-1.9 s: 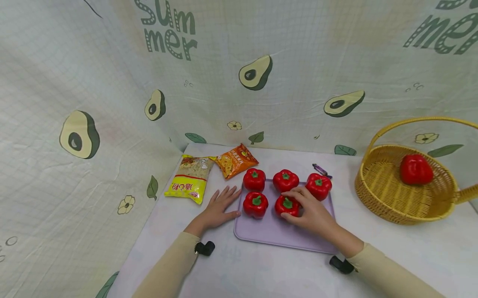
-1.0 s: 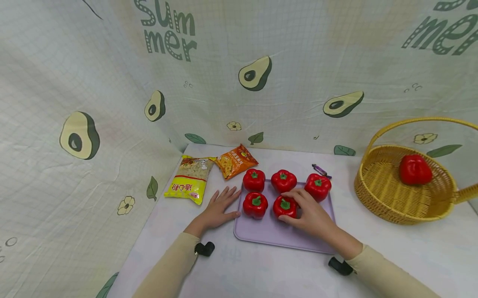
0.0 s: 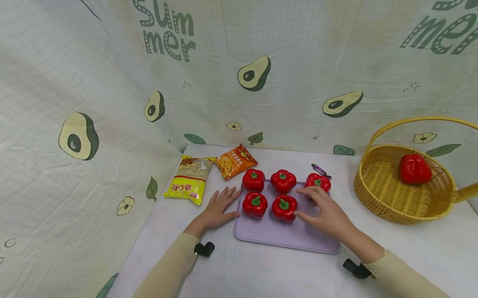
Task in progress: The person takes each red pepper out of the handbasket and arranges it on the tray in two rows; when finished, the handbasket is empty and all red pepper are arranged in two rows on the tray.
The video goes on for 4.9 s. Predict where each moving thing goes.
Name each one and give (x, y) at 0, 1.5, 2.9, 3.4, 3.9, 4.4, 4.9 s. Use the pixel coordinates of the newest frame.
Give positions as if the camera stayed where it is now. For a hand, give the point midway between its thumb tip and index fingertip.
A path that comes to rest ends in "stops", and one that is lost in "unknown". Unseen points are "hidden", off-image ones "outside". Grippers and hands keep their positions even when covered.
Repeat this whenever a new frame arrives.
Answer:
red bell pepper: (415, 170) (415, 170) (413, 167) (406, 168) (400, 174) (398, 176) (399, 178)
right hand: (299, 206) (377, 184) (421, 164) (416, 167) (411, 173) stops

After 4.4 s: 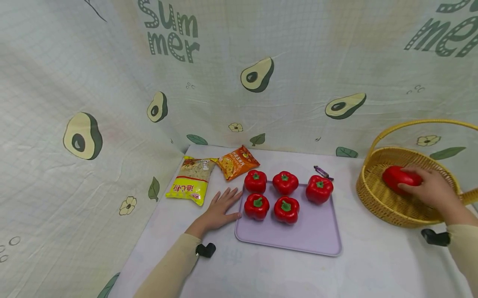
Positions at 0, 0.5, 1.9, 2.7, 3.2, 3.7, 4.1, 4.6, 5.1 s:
red bell pepper: (401, 179) (402, 181) (405, 182) (405, 183) (405, 183) (405, 183) (403, 185) (400, 187) (394, 188)
right hand: (411, 178) (412, 178) (409, 176) (409, 177) (409, 177) (408, 178) (407, 180) (402, 182) (396, 185)

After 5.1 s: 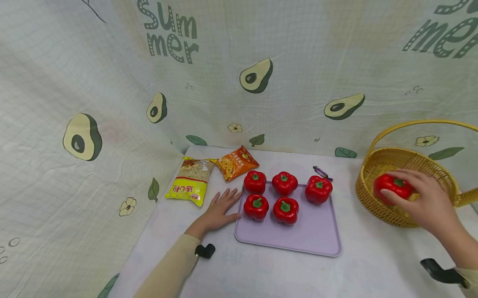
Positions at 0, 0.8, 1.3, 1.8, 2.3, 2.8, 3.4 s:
red bell pepper: (393, 189) (366, 199) (350, 208) (337, 213) (326, 215) (319, 216) hidden
right hand: (395, 186) (367, 199) (348, 208) (334, 214) (323, 217) (317, 219) unknown

